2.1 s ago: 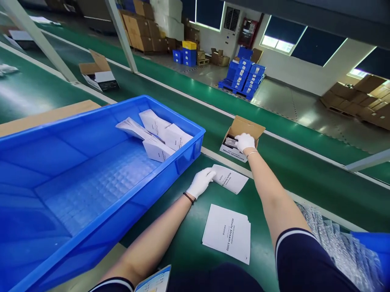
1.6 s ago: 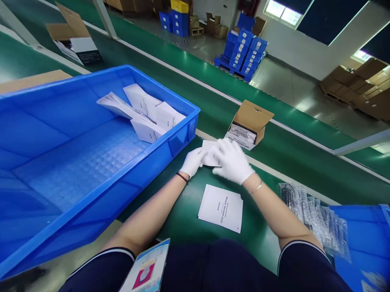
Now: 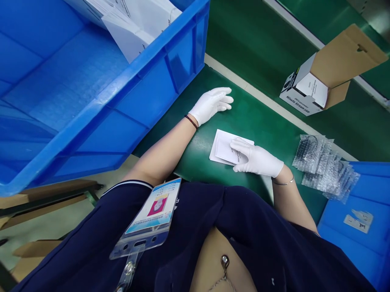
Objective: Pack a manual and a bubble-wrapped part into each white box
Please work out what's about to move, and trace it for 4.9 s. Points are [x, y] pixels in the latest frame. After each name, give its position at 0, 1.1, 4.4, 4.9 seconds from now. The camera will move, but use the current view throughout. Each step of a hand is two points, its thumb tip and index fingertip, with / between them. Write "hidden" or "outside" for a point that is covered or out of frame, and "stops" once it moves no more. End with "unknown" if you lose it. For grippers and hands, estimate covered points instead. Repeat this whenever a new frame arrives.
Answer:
white paper manual: [232, 148] hidden hidden [247, 90]
right hand: [233, 169]/[228, 144] [297, 134]/[302, 128] unknown

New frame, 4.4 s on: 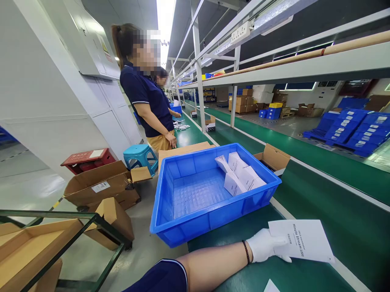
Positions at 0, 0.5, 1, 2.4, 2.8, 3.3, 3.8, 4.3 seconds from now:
white paper manual: hidden [309, 251] [312, 254] [314, 207] [327, 221] hidden hidden hidden
white paper manual: [271, 287] [271, 287] [271, 287] [271, 287] [271, 287] outside [320, 290] [306, 251]

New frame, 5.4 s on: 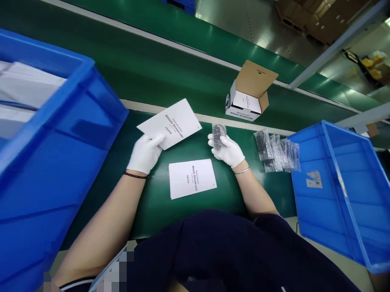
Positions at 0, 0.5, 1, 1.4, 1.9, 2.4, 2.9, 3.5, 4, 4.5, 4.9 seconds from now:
white paper manual: [171, 124] [177, 125] [185, 128] [187, 127] [187, 131] [180, 125] [180, 125] [183, 136] [183, 139] [173, 135] [156, 114]
bubble-wrapped black part: [219, 136] [227, 136] [230, 133] [231, 133] [230, 134] [229, 135] [226, 135] [201, 115] [177, 96] [141, 77] [155, 77]
left hand: [173, 135]/[170, 128] [173, 135]/[169, 125] [169, 134]/[172, 131] [170, 137]/[174, 132] [172, 137]/[176, 132] [164, 134]/[169, 129] [164, 133]/[168, 129] [165, 133]/[166, 127] [166, 135]/[171, 128] [160, 132]/[166, 124] [146, 125]/[138, 116]
right hand: [224, 136]/[220, 134] [226, 138]/[228, 133] [223, 137]/[222, 132] [219, 148]/[218, 140] unknown

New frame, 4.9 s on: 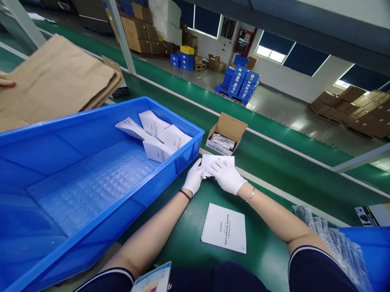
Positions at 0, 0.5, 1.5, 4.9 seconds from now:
white paper manual: [218, 164] [232, 144] [369, 214] [369, 214]
white paper manual: [224, 228] [224, 228] [228, 202] [215, 162]
left hand: [206, 168]/[200, 159] [208, 168]/[210, 164] [218, 174]/[220, 183] [216, 177]/[217, 168]
right hand: [213, 176]/[207, 170] [223, 153]/[227, 142] [240, 214]/[230, 203] unknown

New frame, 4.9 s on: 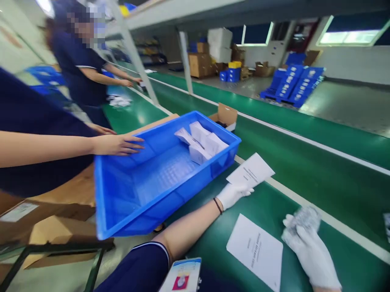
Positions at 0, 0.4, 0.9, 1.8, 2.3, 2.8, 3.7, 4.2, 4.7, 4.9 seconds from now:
white paper manual: [251, 173] [253, 175] [255, 179] [245, 177] [246, 170] [251, 170] [315, 179] stops
bubble-wrapped black part: hidden [306, 230] [306, 228] [274, 166] [250, 149] [262, 153] hidden hidden hidden hidden
white paper manual: [256, 250] [256, 250] [256, 250] [256, 250] [256, 250] [256, 250] [250, 244] [265, 215] [263, 194] [262, 186]
left hand: [252, 190]/[253, 179] [251, 192]/[253, 183] [254, 193]/[253, 189] [241, 183]/[236, 182] [239, 178]/[239, 173] [243, 177]/[244, 173] [245, 179]/[250, 176] [251, 181]/[252, 190] unknown

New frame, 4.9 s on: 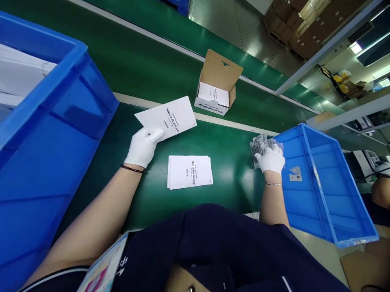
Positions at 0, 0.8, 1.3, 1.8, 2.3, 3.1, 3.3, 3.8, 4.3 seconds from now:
white paper manual: [167, 119] [164, 117] [169, 118] [170, 118] [171, 119] [186, 133] stops
bubble-wrapped black part: [259, 149] [215, 133] [212, 137] [211, 134] [208, 135] [204, 140] stops
left hand: [164, 132]/[162, 127] [161, 128]/[159, 118] [158, 125]/[158, 118] [154, 125]/[158, 121] [158, 127]/[160, 119] [169, 136]/[174, 130] [168, 136]/[172, 133] [169, 137]/[170, 138] [167, 136]/[170, 134]
right hand: [257, 154]/[263, 150] [212, 142]/[213, 127] [210, 134]/[206, 129] [201, 142]/[199, 136] [199, 135]/[197, 134] [198, 141]/[193, 142] [197, 141]/[193, 141] [193, 147]/[195, 144] [193, 144]/[193, 139]

